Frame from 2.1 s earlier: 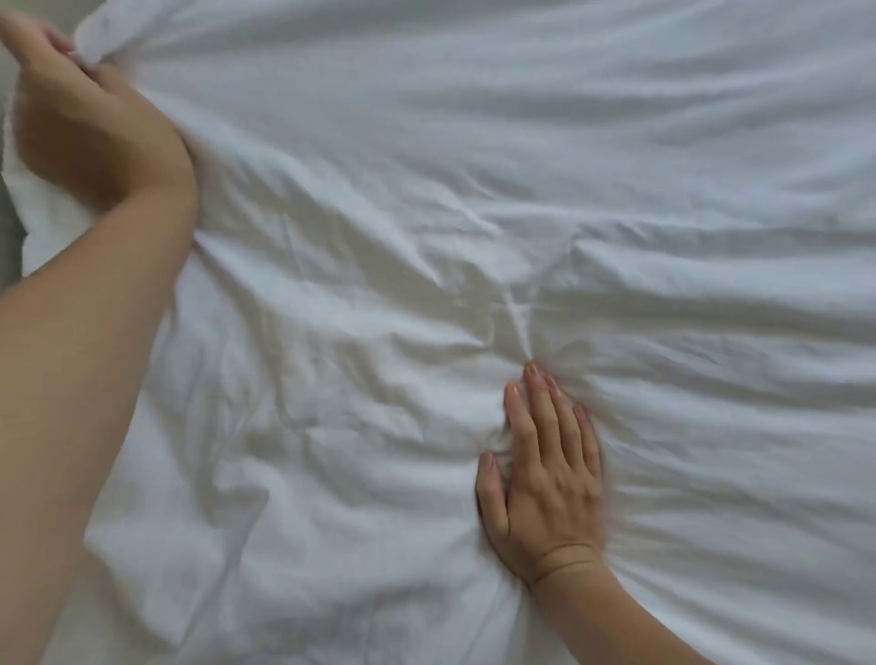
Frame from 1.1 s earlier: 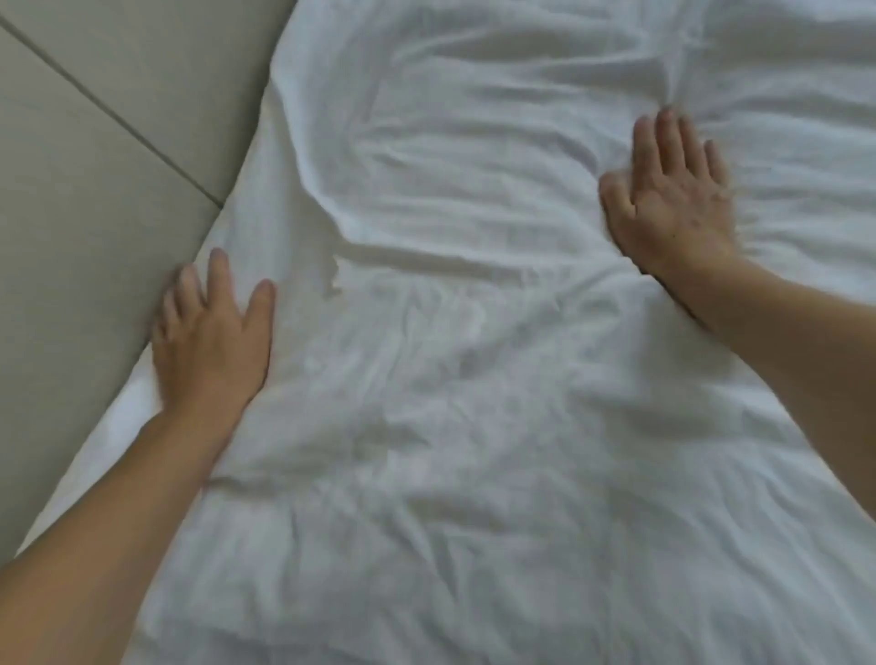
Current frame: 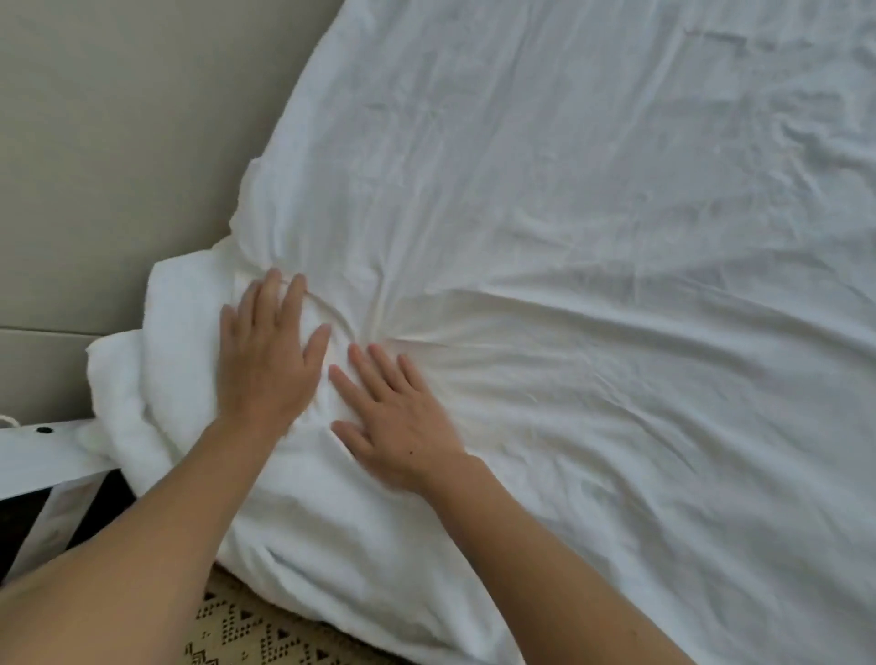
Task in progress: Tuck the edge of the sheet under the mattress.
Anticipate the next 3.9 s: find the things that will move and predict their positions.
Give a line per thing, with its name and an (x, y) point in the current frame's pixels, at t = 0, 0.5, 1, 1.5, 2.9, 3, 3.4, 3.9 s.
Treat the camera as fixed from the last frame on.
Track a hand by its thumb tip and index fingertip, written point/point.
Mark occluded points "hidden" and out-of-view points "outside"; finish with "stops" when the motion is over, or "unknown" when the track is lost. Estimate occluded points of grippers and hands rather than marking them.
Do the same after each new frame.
white duvet with sheet cover: (547, 315) (527, 336) (507, 345) (511, 344) (773, 516) (801, 531) (823, 476) (767, 474)
left hand: (320, 320)/(288, 281) (190, 370)/(144, 388) (191, 346)/(140, 378) (288, 339)/(251, 353) (687, 597)/(613, 571) (644, 579)/(592, 563) (571, 423)/(521, 386) (629, 519)/(601, 463)
right hand: (336, 415)/(334, 357) (414, 425)/(428, 367) (416, 423)/(432, 366) (422, 424)/(434, 367) (628, 413)/(594, 389) (643, 434)/(612, 404) (646, 433)/(631, 422) (732, 381)/(693, 328)

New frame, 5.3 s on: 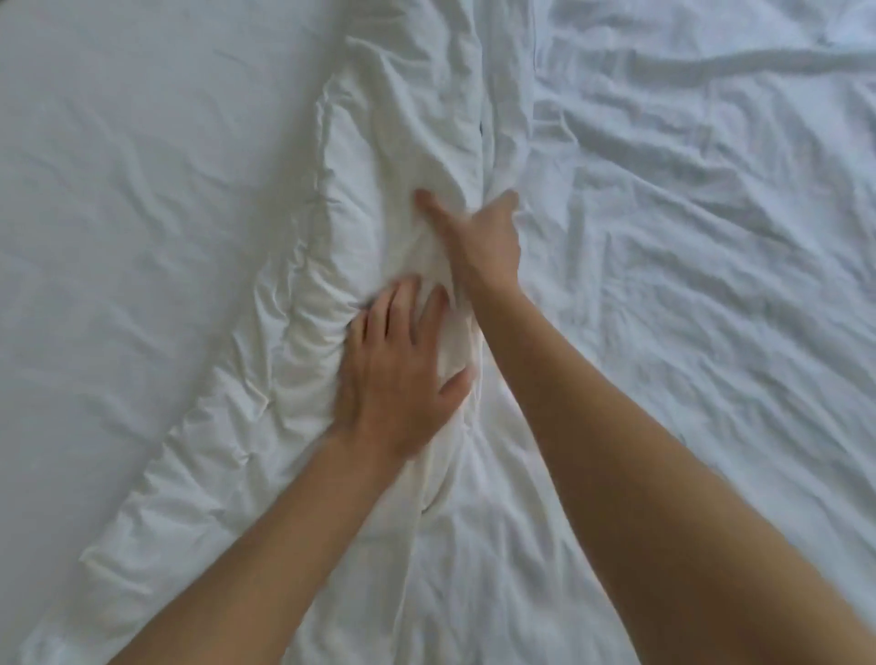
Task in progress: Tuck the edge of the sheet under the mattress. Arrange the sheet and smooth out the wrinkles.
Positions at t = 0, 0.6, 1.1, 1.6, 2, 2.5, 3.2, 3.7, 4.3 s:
white duvet with sheet cover: (547, 329) (531, 322) (523, 328) (536, 388) (449, 634) outside outside outside outside
left hand: (462, 359)/(423, 288) (503, 276)/(507, 275) (470, 289)/(449, 231) (437, 298)/(424, 257) (147, 664)/(80, 601) outside outside outside outside
right hand: (419, 194)/(494, 194) (552, 184)/(539, 217) (542, 114)/(577, 128) (440, 302)/(472, 305) (488, 427)/(503, 412) outside outside outside outside

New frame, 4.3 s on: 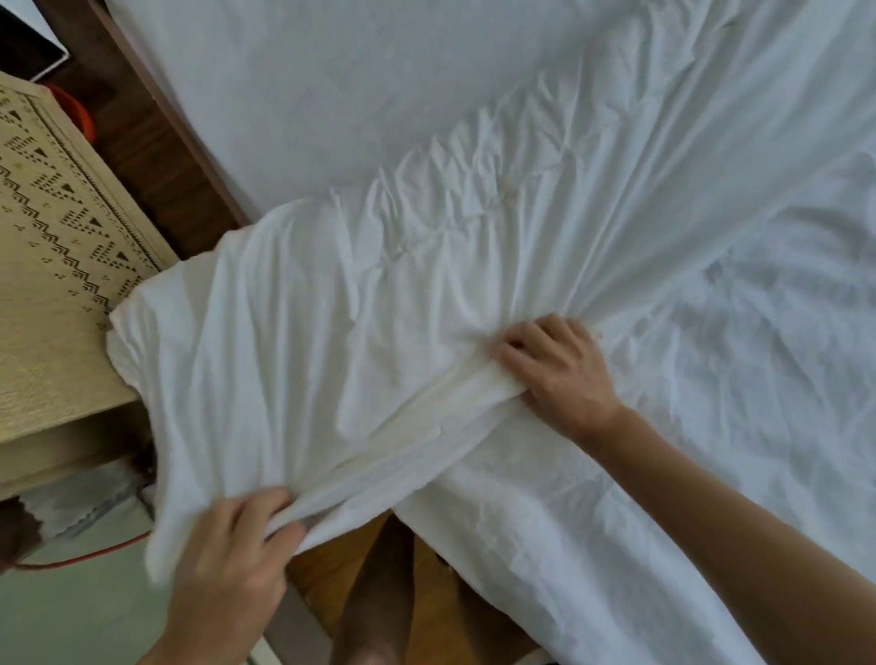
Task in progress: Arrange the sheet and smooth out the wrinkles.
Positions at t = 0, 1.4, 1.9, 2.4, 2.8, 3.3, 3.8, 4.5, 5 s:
white duvet with sheet cover: (547, 315) (525, 318) (524, 326) (603, 351) (663, 382) (814, 573) (801, 585) (758, 525) (838, 655)
left hand: (274, 508)/(295, 524) (300, 253)/(289, 242) (241, 289)/(197, 314) (452, 237)/(405, 198) (483, 319)/(466, 308) (617, 596)/(646, 582) (754, 592)/(703, 550) (620, 453)/(572, 415) (670, 572)/(642, 570)
right hand: (526, 355)/(501, 339) (544, 200)/(583, 150) (549, 205)/(589, 158) (583, 239)/(609, 191) (671, 201)/(706, 74) (833, 414)/(802, 393) (817, 463)/(803, 427) (734, 318)/(713, 273) outside

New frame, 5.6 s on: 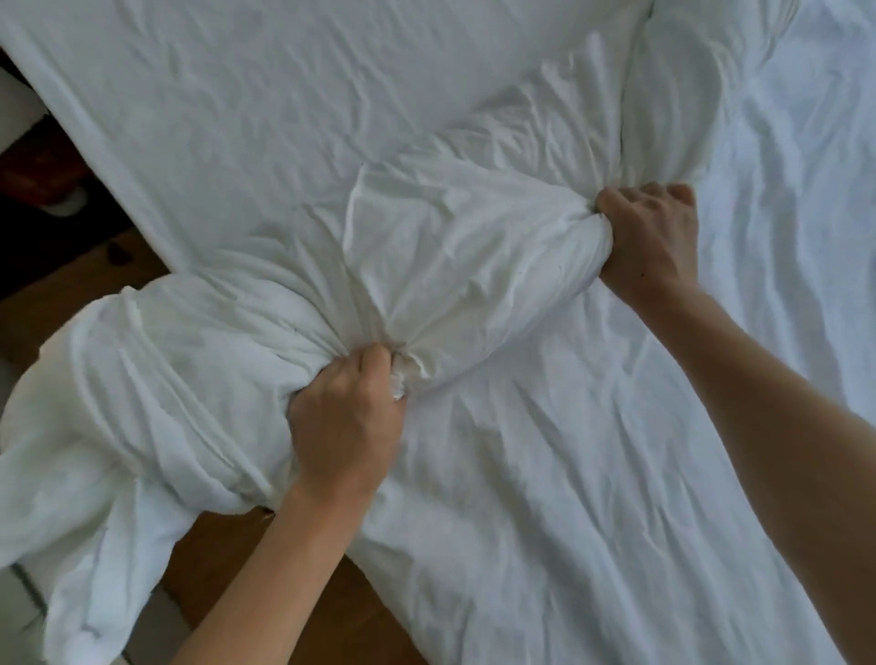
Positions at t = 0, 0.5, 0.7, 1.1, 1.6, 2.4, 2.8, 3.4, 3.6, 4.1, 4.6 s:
white duvet with sheet cover: (506, 370) (547, 386) (545, 382) (517, 362) (544, 433) (678, 627) (699, 624) outside outside outside outside
left hand: (379, 365)/(377, 383) (496, 420)/(479, 392) (425, 230)/(374, 219) (400, 231)/(350, 261) (475, 320)/(429, 367) outside (621, 509)/(553, 474) (637, 588)/(601, 639) outside outside outside
right hand: (608, 234)/(609, 229) (606, 317)/(606, 304) (611, 324)/(610, 309) (566, 169)/(538, 93) (603, 212)/(612, 199) (818, 495)/(807, 489) (765, 550)/(778, 551) (748, 403)/(744, 396) (852, 442)/(837, 452) outside outside

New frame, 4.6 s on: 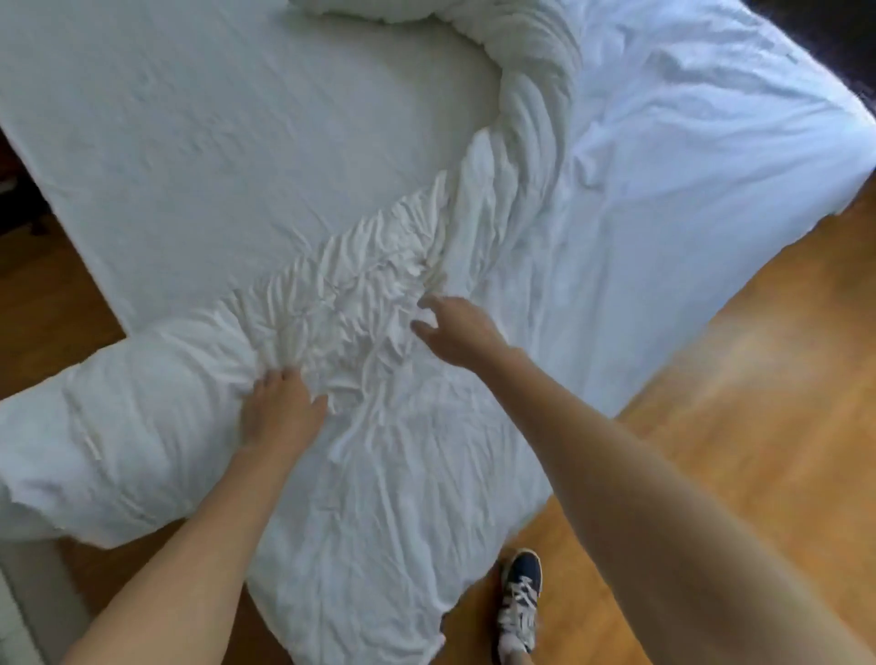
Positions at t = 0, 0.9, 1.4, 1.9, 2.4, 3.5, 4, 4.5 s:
white duvet with sheet cover: (465, 357) (464, 204) stops
left hand: (320, 393)/(287, 379) outside outside outside outside outside outside outside
right hand: (413, 321)/(421, 301) outside outside outside outside outside outside outside

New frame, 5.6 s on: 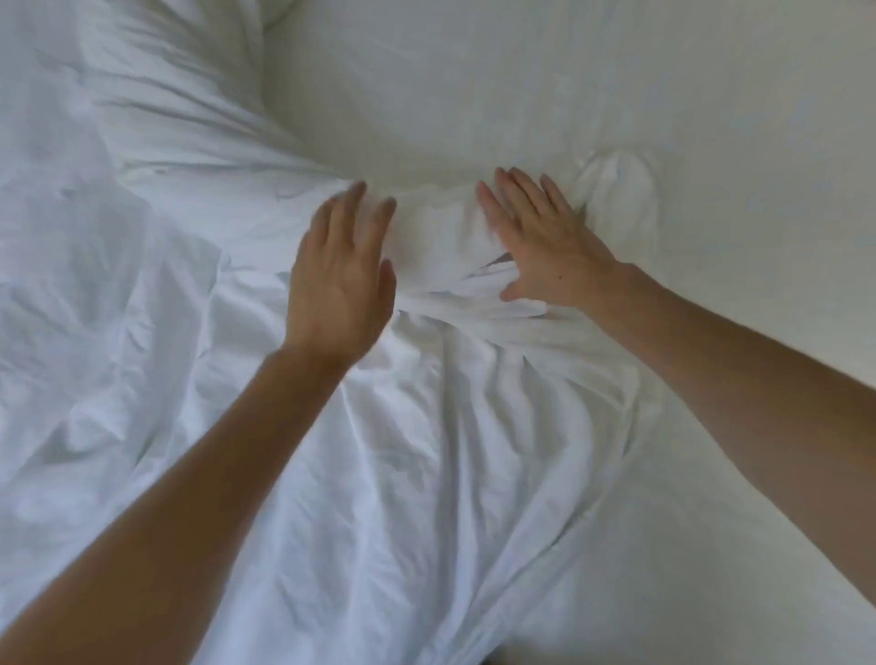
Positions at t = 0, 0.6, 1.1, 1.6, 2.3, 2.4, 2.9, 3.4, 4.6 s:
white duvet with sheet cover: (315, 357) (323, 390) (335, 386) (329, 382) (323, 403) (325, 399) (303, 406) (156, 486) outside
left hand: (377, 259)/(374, 198) (357, 404)/(365, 382) (366, 412)/(392, 387) (421, 368)/(386, 349) (418, 369)/(377, 308) (461, 380)/(466, 327) (422, 384)/(443, 378) (248, 542)/(295, 514) (90, 573)/(109, 582)
right hand: (508, 295)/(489, 181) (483, 434)/(491, 409) (499, 371)/(529, 340) (570, 447)/(556, 417) (563, 393)/(595, 341) (546, 417)/(572, 362) (476, 561)/(501, 504) (382, 589)/(460, 518) outside

